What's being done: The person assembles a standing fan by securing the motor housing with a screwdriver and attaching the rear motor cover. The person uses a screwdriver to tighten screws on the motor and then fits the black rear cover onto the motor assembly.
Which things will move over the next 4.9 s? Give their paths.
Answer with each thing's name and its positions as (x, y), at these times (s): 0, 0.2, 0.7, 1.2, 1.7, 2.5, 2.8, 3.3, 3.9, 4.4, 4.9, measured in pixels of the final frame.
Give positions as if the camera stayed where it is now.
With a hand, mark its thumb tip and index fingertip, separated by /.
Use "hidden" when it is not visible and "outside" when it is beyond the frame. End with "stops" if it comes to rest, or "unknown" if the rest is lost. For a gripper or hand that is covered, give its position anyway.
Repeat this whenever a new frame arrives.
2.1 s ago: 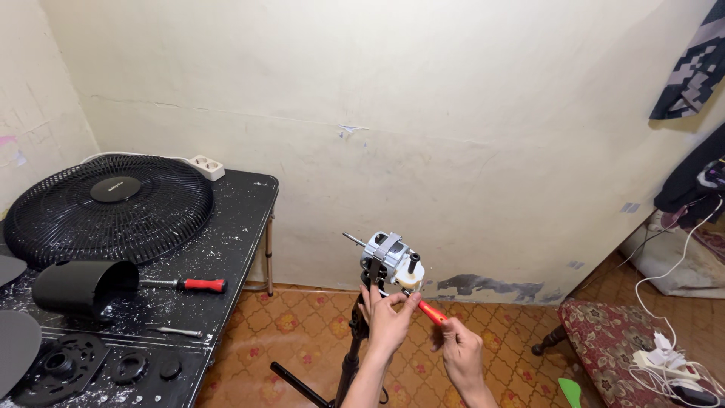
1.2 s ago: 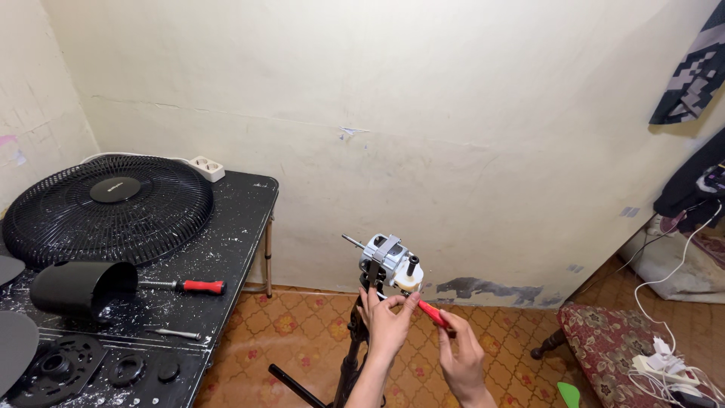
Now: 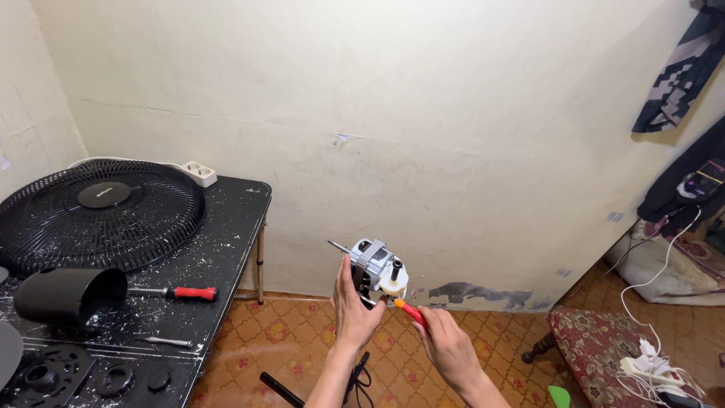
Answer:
red and yellow screwdriver: (411, 312) (406, 303) (410, 306) (410, 330) (387, 340) (289, 346) (214, 319) (198, 320) (189, 321) stops
silver fan motor on black stand: (375, 263) (374, 261) (377, 260) (381, 268) (406, 300) (406, 300) (410, 297) (406, 292) (402, 292) (390, 292) (382, 278)
left hand: (382, 298)/(343, 257) (379, 292)/(342, 249) (382, 290)/(348, 250) (377, 301)/(353, 278) (368, 344)/(368, 331) (260, 357)/(272, 338) (182, 333)/(196, 315) (177, 319)/(186, 314) (351, 325)/(323, 285) (419, 323)/(351, 276) (395, 320)/(360, 249)
right hand: (415, 325)/(421, 307) (417, 319)/(414, 297) (410, 313)/(410, 302) (405, 333)/(407, 324) (384, 343)/(384, 327) (397, 341)/(405, 335) (427, 319)/(443, 293) (428, 323)/(438, 298) (444, 318)/(431, 298) (416, 324)/(403, 316) (370, 347)/(369, 315)

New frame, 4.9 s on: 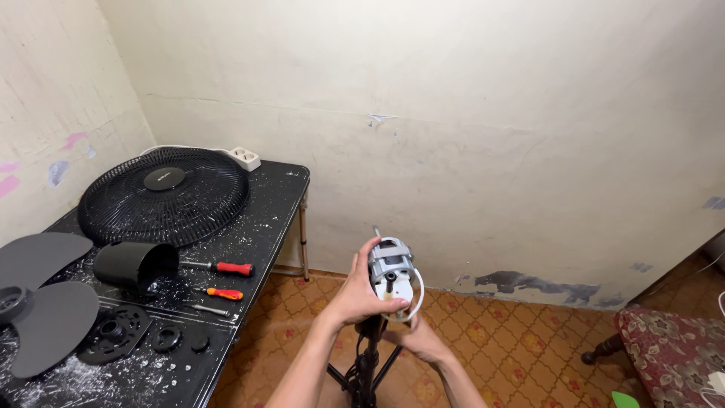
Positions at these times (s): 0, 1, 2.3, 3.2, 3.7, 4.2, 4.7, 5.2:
small black capacitor with red wires: hidden hidden (392, 310) (386, 322) (394, 319) (398, 316) (407, 305) (407, 313)
left hand: (405, 307)/(376, 235) (383, 312)/(366, 241) (386, 321)/(389, 299) (395, 340)/(380, 290) (394, 330)/(395, 308) (395, 341)/(391, 326) (392, 322)/(394, 293) (390, 322)/(391, 300)
right hand: (387, 332)/(389, 301) (406, 308)/(397, 293) (403, 305)/(397, 298) (401, 312)/(395, 310) (403, 308)/(404, 306) (404, 326)/(405, 310) (413, 309)/(410, 294) (406, 327)/(409, 300)

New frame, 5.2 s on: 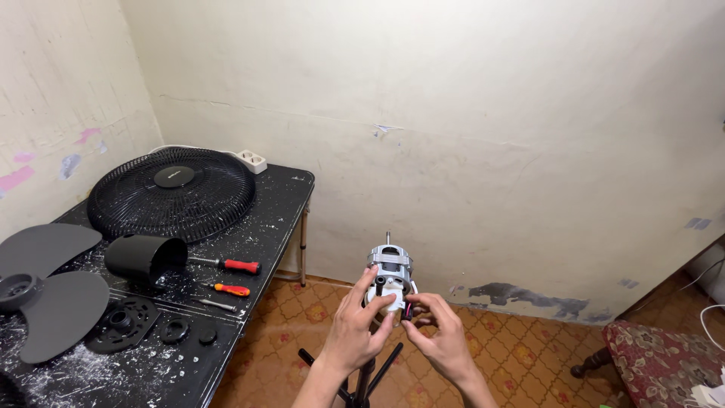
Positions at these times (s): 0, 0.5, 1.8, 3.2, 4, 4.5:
small black capacitor with red wires: (407, 311) (405, 309) (411, 306) (413, 296) (424, 291) (428, 290)
left hand: (391, 318)/(391, 297) (396, 315)/(389, 298) (399, 317)/(395, 300) (234, 342)/(233, 333) (168, 385)/(164, 364) (188, 382)/(185, 372)
right hand: (405, 323)/(409, 298) (403, 321)/(399, 296) (406, 322)/(411, 293) (411, 306)/(408, 287) (419, 301)/(417, 282) (423, 304)/(422, 283)

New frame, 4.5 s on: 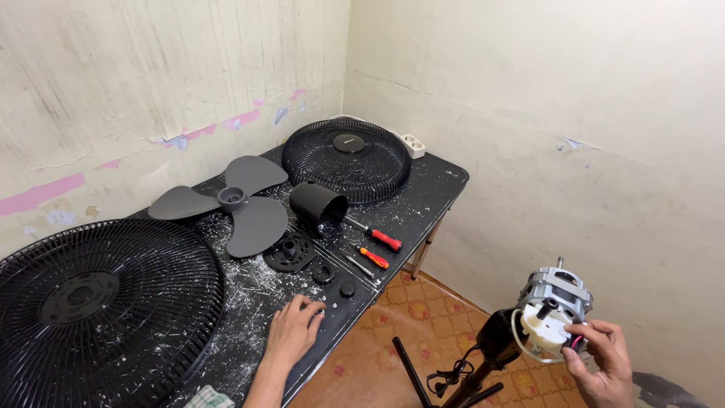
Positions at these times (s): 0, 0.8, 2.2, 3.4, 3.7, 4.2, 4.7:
small black capacitor with red wires: (577, 341) (564, 343) (550, 341) stops
left hand: (321, 316)/(321, 306) (313, 306)/(314, 299) (548, 330)/(547, 324) (556, 322)/(548, 327) (555, 323)/(546, 328) (561, 361)/(543, 317) (557, 353)/(559, 328)
right hand: (565, 354)/(572, 331) (555, 351)/(560, 331) (556, 344)/(549, 327) (555, 335)/(553, 323) (557, 333)/(555, 327) (577, 337)/(565, 327) (573, 346)/(565, 340)

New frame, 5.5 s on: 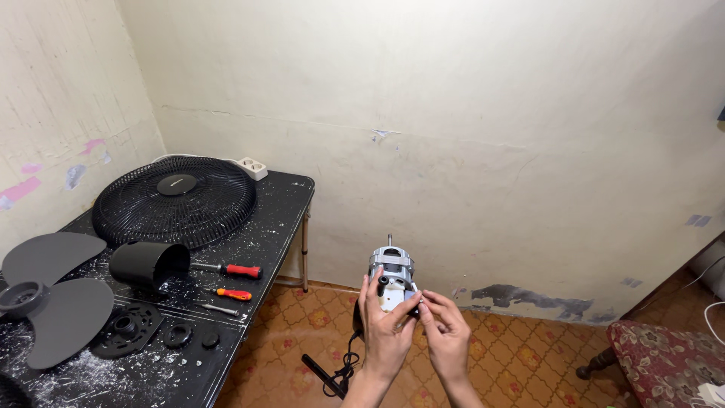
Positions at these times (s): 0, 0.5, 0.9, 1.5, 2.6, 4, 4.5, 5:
red and yellow screwdriver: (232, 294) (232, 294) (232, 294) (232, 294) (241, 283) (386, 303) (389, 303) (382, 306)
small black capacitor with red wires: (415, 309) (416, 311) (415, 311) (413, 319) (416, 318) (413, 303) (412, 302) (402, 300)
left hand: (417, 315)/(420, 295) (418, 316)/(421, 294) (410, 317)/(417, 288) (291, 310)/(281, 295) (235, 288)/(236, 281) (399, 311)/(389, 298) (398, 310)/(393, 288) (405, 314)/(390, 293)
right hand: (424, 308)/(421, 298) (427, 309)/(421, 301) (422, 307)/(419, 303) (426, 319)/(428, 318) (423, 320)/(426, 318) (409, 295)/(413, 296) (408, 291)/(412, 289) (399, 290)/(401, 283)

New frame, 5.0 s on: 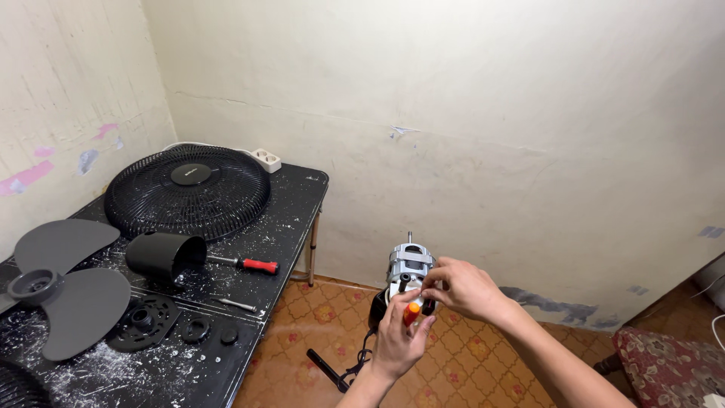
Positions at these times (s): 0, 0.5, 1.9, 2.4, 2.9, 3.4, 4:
red and yellow screwdriver: (411, 312) (416, 320) (478, 276) (464, 271) (465, 272) (462, 272) (472, 274)
silver fan motor on black stand: (409, 265) (409, 265) (421, 273) stops
left hand: (431, 320)/(416, 297) (422, 318)/(412, 305) (433, 316)/(424, 291) (433, 316)/(420, 288) (432, 316)/(422, 289) (431, 316)/(420, 285) (431, 318)/(430, 304)
right hand: (426, 295)/(427, 287) (427, 296)/(426, 293) (495, 267)/(483, 260) (472, 261)/(467, 255) (469, 260)/(467, 254) (463, 263)/(463, 255) (484, 263)/(480, 258)

